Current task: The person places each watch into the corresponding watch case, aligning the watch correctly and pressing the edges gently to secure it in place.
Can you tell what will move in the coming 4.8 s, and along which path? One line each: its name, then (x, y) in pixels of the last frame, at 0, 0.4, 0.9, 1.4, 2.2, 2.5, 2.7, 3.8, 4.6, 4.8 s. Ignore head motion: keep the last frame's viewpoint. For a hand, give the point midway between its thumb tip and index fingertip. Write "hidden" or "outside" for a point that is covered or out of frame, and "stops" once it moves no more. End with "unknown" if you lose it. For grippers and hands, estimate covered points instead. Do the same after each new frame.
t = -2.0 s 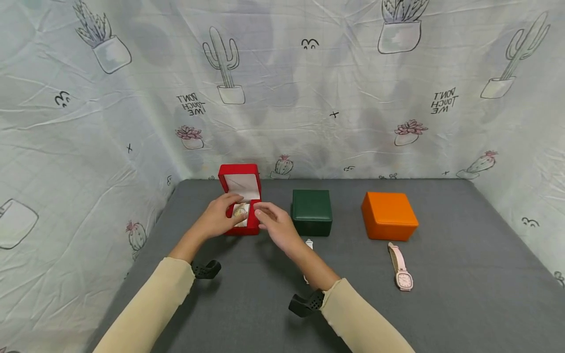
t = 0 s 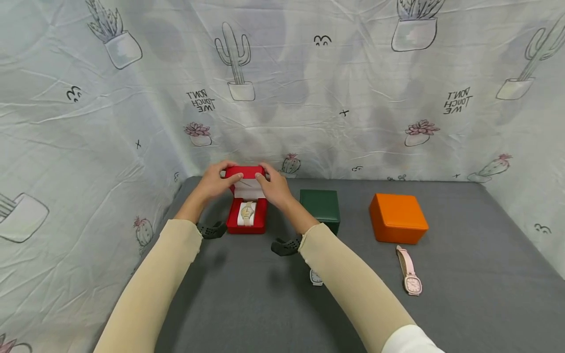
left hand: (236, 172) (235, 175) (234, 179) (235, 179) (234, 184) (234, 186) (234, 189) (234, 206) (234, 214) (235, 214)
right hand: (253, 169) (254, 175) (254, 177) (254, 179) (253, 183) (253, 185) (253, 188) (252, 201) (252, 209) (251, 209)

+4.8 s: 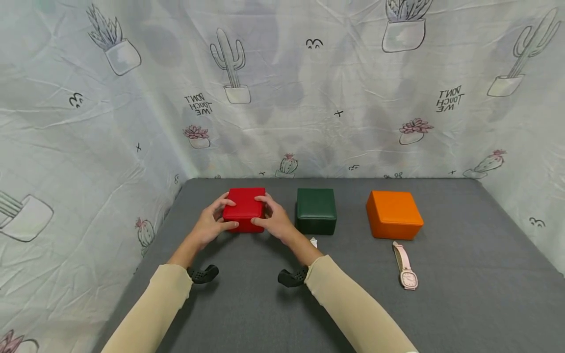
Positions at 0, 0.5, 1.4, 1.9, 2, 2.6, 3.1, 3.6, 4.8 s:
left hand: (234, 214) (246, 205) (279, 201) (291, 202) (293, 203) (305, 210) (312, 213) (312, 214) (313, 198)
right hand: (250, 209) (252, 198) (291, 197) (311, 199) (314, 199) (320, 206) (325, 208) (324, 209) (320, 212)

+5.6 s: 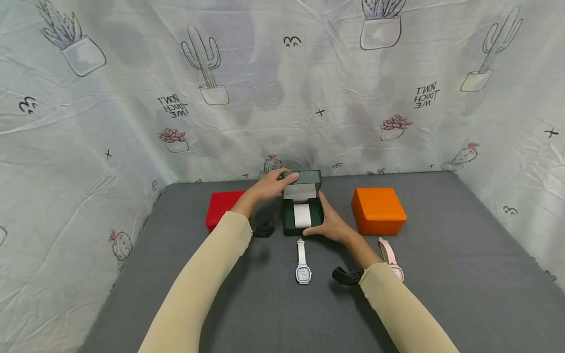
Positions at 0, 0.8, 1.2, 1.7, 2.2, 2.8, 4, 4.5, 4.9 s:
white watch cushion: (302, 215) (302, 215) (302, 215) (301, 215) (302, 216) (301, 215) (298, 209) (295, 215) (285, 221)
left hand: (292, 173) (284, 181) (285, 197) (296, 213) (298, 215) (300, 215) (297, 209) (293, 214) (284, 221)
right hand: (307, 210) (307, 211) (310, 208) (304, 214) (302, 216) (302, 216) (304, 212) (306, 227) (305, 242)

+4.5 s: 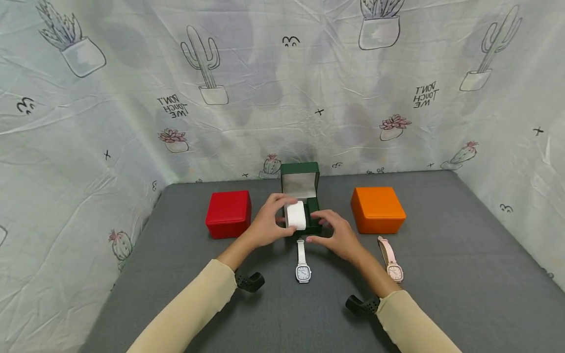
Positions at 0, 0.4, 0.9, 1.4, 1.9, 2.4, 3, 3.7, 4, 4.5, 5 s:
white wristwatch: (303, 273) (303, 273) (303, 273) (303, 276) (305, 280) (304, 279) (306, 256) (305, 247) (301, 244) stops
white watch cushion: (296, 216) (286, 222) (280, 234) (279, 243) (282, 249) (284, 250) (290, 246) (295, 244) stops
left hand: (294, 215) (285, 222) (278, 235) (278, 244) (281, 249) (283, 251) (289, 249) (298, 252) stops
right hand: (307, 228) (306, 243) (300, 257) (296, 263) (297, 265) (300, 260) (305, 246) (303, 239) (303, 234) stops

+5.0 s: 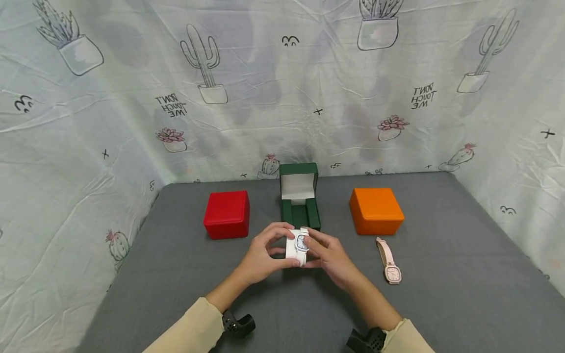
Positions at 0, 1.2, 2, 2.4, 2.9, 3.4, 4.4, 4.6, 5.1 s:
white wristwatch: (302, 242) (309, 243) (306, 233) (303, 219) (300, 207) (299, 206) (301, 210) stops
white watch cushion: (296, 247) (307, 248) (304, 238) (303, 225) (301, 213) stops
left hand: (293, 251) (302, 248) (301, 237) (299, 223) (298, 210) (297, 209) (298, 213) (297, 213) (291, 210)
right hand: (299, 234) (304, 235) (305, 225) (309, 216) (308, 212) (306, 211) stops

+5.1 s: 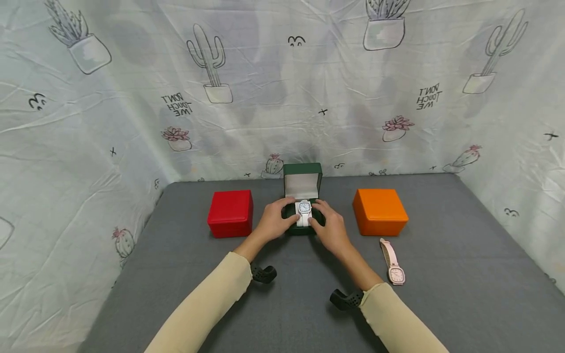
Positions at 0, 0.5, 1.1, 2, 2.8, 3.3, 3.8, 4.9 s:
green watch box: (304, 200) (304, 200) (304, 202) (305, 203) (305, 206) (305, 209) stops
left hand: (294, 208) (277, 180) (285, 165) (287, 175) (291, 184) (293, 191) (294, 203) (293, 212)
right hand: (307, 213) (307, 211) (312, 214) (314, 215) (315, 215) (313, 214) (311, 211) (317, 207)

